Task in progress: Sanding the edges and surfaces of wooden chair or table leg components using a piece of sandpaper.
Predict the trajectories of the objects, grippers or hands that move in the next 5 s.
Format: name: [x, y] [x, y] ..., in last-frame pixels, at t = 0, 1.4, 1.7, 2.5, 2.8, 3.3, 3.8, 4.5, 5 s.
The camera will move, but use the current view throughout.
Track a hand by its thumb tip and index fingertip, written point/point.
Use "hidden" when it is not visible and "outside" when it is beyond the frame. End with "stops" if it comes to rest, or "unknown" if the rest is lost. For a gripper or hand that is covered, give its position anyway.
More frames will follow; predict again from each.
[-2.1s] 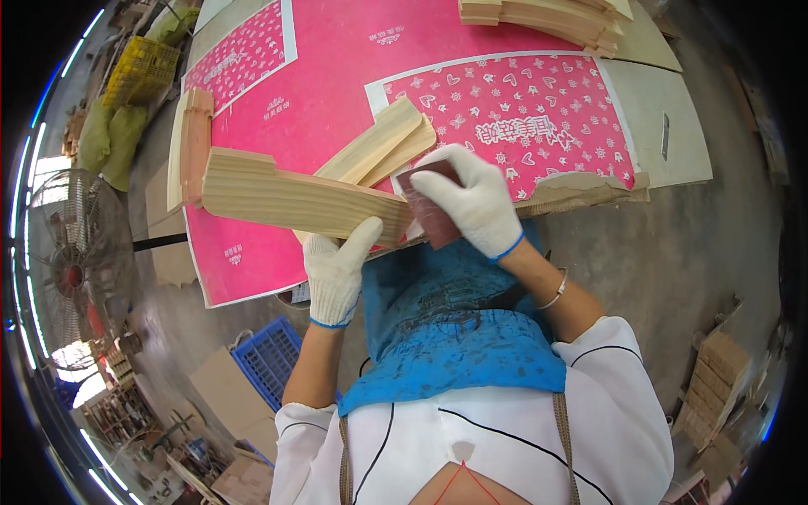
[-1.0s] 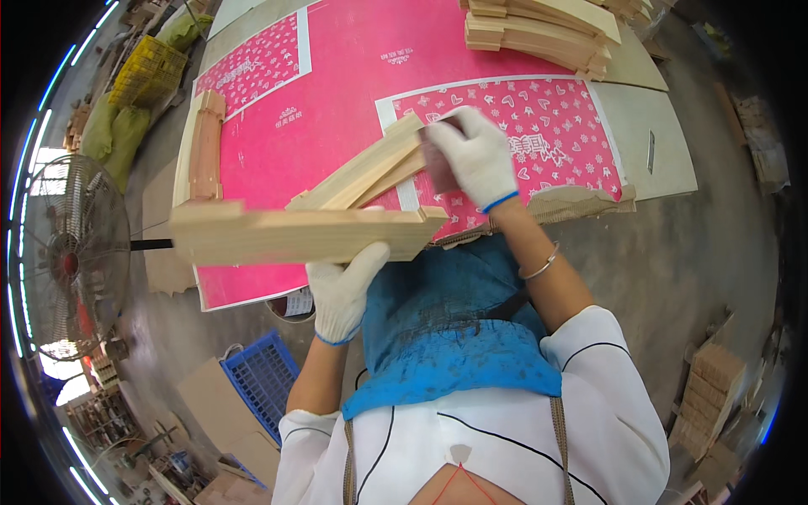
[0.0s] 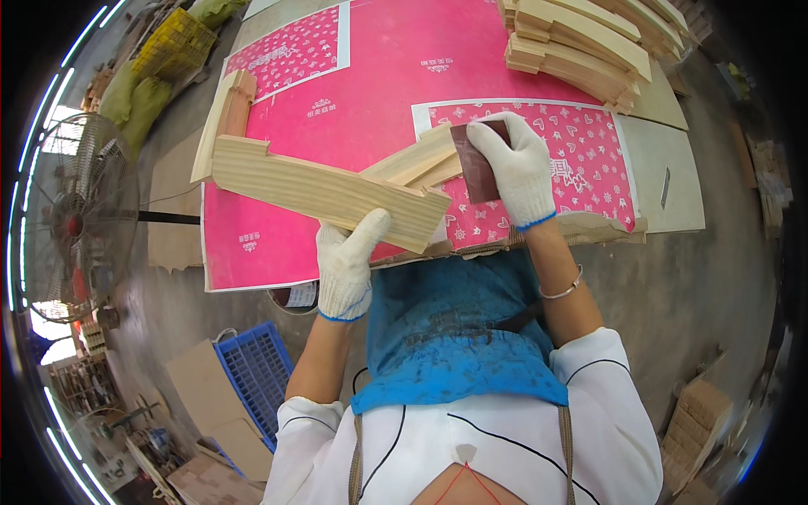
dark red sandpaper: [477, 163] [503, 155] [509, 151] [463, 153] [498, 187] [461, 136] [486, 113] [458, 201] [468, 219]
notched wooden leg piece: [328, 194] [218, 118] [208, 126] stops
notched wooden leg piece: [398, 168] [398, 168] [398, 168] [397, 185] [398, 179] [440, 198] [414, 193] [430, 253] [428, 254]
left hand: [383, 214]/[367, 192] [227, 144]/[195, 128] [376, 181]/[351, 127] [416, 207]/[395, 165] [409, 201]/[386, 160] [403, 232]/[399, 167] [409, 234]/[419, 201] [419, 228]/[449, 239] [419, 231]/[443, 246]
right hand: [473, 130]/[471, 134] [497, 127]/[492, 129] [505, 121]/[502, 123] [464, 130]/[472, 129] [501, 158]/[502, 156] [442, 122]/[448, 116] [457, 105]/[467, 105] [453, 184]/[461, 175] [453, 199]/[465, 195]

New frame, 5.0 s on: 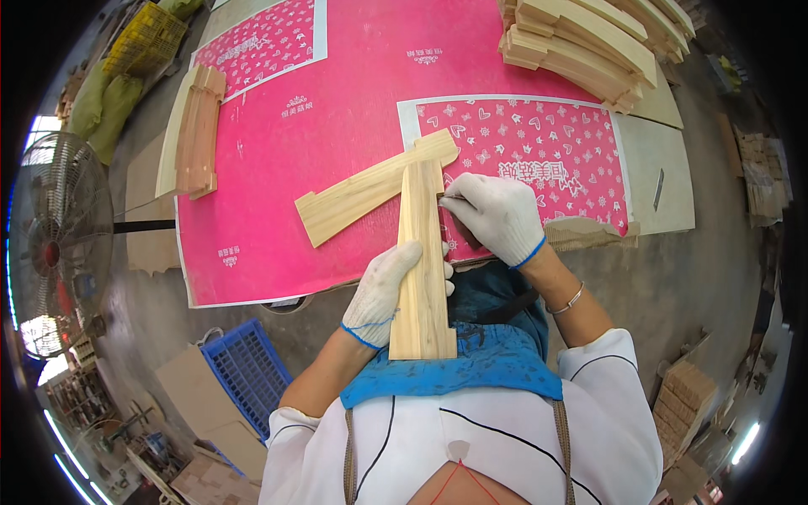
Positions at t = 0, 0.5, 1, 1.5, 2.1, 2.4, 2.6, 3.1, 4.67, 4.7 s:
dark red sandpaper: [462, 225] [480, 225] [446, 202] [444, 204] [457, 200] [438, 246] [435, 270] [461, 202] [477, 209] [473, 208]
notched wooden leg piece: [422, 263] [422, 259] [421, 265] [419, 261] [412, 263] [410, 227] [420, 214] [397, 213] [354, 172] [356, 173]
left hand: [412, 240]/[436, 253] [416, 240]/[437, 252] [398, 255]/[419, 255] [387, 269]/[376, 227] [398, 239]/[405, 212] [384, 214]/[395, 185] [394, 210]/[402, 176] [405, 239]/[391, 222] [361, 206]/[362, 185] [363, 205]/[365, 184]
right hand: [447, 203]/[460, 199] [464, 188]/[473, 184] [434, 168]/[429, 165] [433, 177]/[427, 173] [441, 182]/[436, 170] [423, 231]/[417, 219] [421, 252]/[415, 239] [455, 172]/[457, 164] [470, 175]/[464, 164] [465, 176]/[458, 165]

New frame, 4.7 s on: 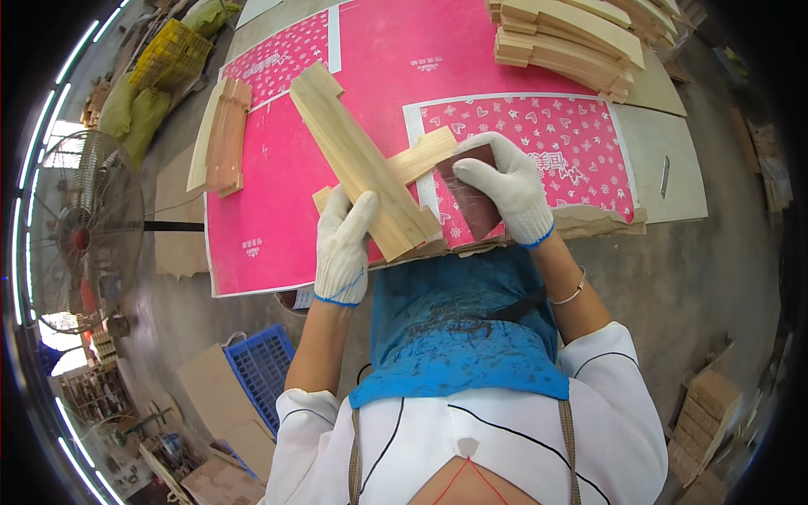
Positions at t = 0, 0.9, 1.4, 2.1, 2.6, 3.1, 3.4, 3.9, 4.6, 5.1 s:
dark red sandpaper: [471, 194] [459, 200] [448, 169] [450, 164] [445, 204] [408, 208] [460, 211] [441, 209] [442, 196] [530, 181]
notched wooden leg piece: [360, 162] [348, 146] [354, 140] [404, 135] [312, 158] [327, 152] [370, 168] [418, 214] [430, 221] [450, 195]
left hand: [369, 193]/[373, 178] [369, 186]/[368, 173] [383, 208]/[373, 188] [416, 221]/[409, 196] [361, 208]/[349, 181] [351, 181]/[359, 167] [369, 195]/[377, 171] [402, 221]/[420, 202] [440, 251]/[422, 199] [435, 243]/[418, 193]
right hand: [460, 163]/[455, 156] [456, 160]/[457, 154] [444, 136]/[448, 136] [447, 137]/[450, 138] [435, 165]/[434, 161] [415, 175]/[418, 169] [447, 186]/[445, 178] [430, 182]/[431, 177] [425, 174]/[436, 169] [523, 154]/[532, 158]

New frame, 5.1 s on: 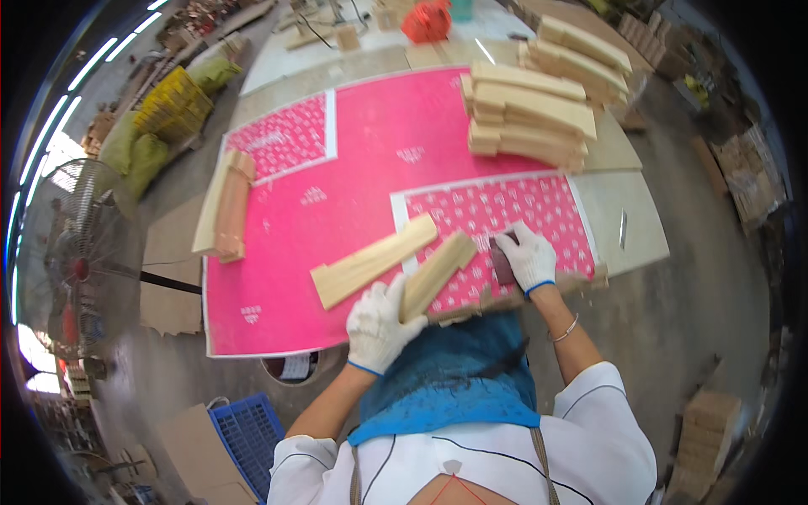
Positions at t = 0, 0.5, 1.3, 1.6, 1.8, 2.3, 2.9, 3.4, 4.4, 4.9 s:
dark red sandpaper: [501, 260] [493, 271] [489, 227] [464, 233] [454, 253] [443, 286] [448, 322] [444, 300] [417, 250] [477, 236]
notched wooden leg piece: [433, 278] [438, 283] [402, 290] [401, 291] [399, 316] [347, 264] [360, 267] [377, 336] [223, 189] [210, 211]
left hand: [421, 320]/[406, 276] [419, 326]/[402, 281] [352, 302]/[430, 296] [357, 292]/[431, 298] [363, 299]/[423, 312] [400, 300]/[384, 281] [390, 294]/[382, 285] [354, 316]/[364, 285] [239, 204]/[212, 180] [400, 284]/[373, 237]
right hand: [494, 237]/[503, 240] [488, 248]/[491, 247] [477, 204]/[464, 204] [459, 199]/[449, 196] [439, 222]/[430, 226] [430, 256]/[426, 268] [437, 296]/[441, 289] [426, 285]/[418, 269] [403, 234]/[405, 224] [474, 212]/[471, 214]

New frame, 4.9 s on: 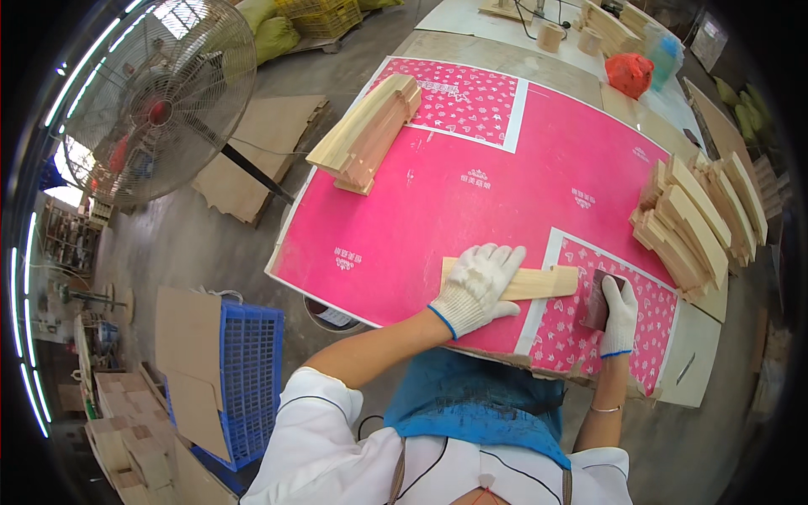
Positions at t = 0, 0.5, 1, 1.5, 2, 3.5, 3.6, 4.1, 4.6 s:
dark red sandpaper: [598, 300] [592, 280] [603, 285] [393, 153] [398, 158] [587, 320] [606, 308] [575, 298] [572, 311]
notched wooden leg piece: [357, 122] [357, 122] [357, 122] [364, 124] [365, 123] [373, 110] stops
notched wooden leg piece: [513, 283] [518, 283] [519, 292] [504, 297] [504, 297] [521, 289] [521, 285] [512, 276] [526, 282]
left hand: [517, 304]/[521, 247] [512, 308]/[515, 268] [503, 301]/[500, 249] [355, 179]/[332, 144] [353, 180]/[335, 145] [512, 310]/[518, 272] [515, 298]/[517, 264] [509, 291]/[509, 264] [514, 308]/[506, 283]
right hand: [610, 279]/[604, 277] [600, 258]/[596, 258] [605, 265]/[607, 256] [396, 153]/[394, 145] [390, 157]/[390, 153] [598, 300]/[599, 296] [613, 288]/[610, 283] [581, 271]/[582, 272] [591, 276]/[582, 276]

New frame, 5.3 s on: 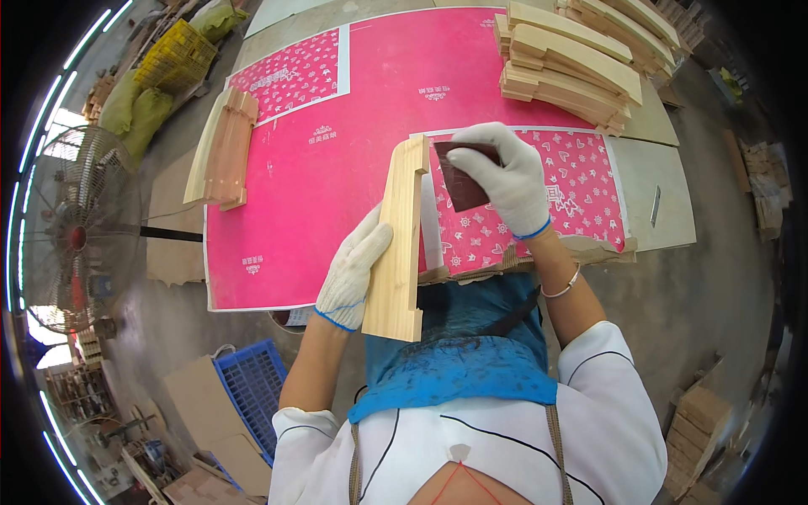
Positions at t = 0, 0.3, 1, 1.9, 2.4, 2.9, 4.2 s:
dark red sandpaper: [465, 177] [450, 190] [445, 208] [405, 286] [416, 275] [428, 171] [409, 205]
notched wooden leg piece: [399, 240] [398, 247] [405, 237] [391, 217] [371, 213] [350, 178] [344, 194]
left hand: [389, 221]/[395, 205] [385, 224]/[394, 207] [396, 222]/[391, 192] [384, 196]/[395, 174] [372, 216]/[380, 198] [375, 205]/[367, 185] [373, 217]/[366, 200]
right hand: [460, 153]/[461, 142] [442, 184]/[446, 174] [431, 185]/[439, 179] [398, 276]/[394, 265] [406, 272]/[402, 261] [421, 146]/[424, 144] [394, 186]/[402, 182]

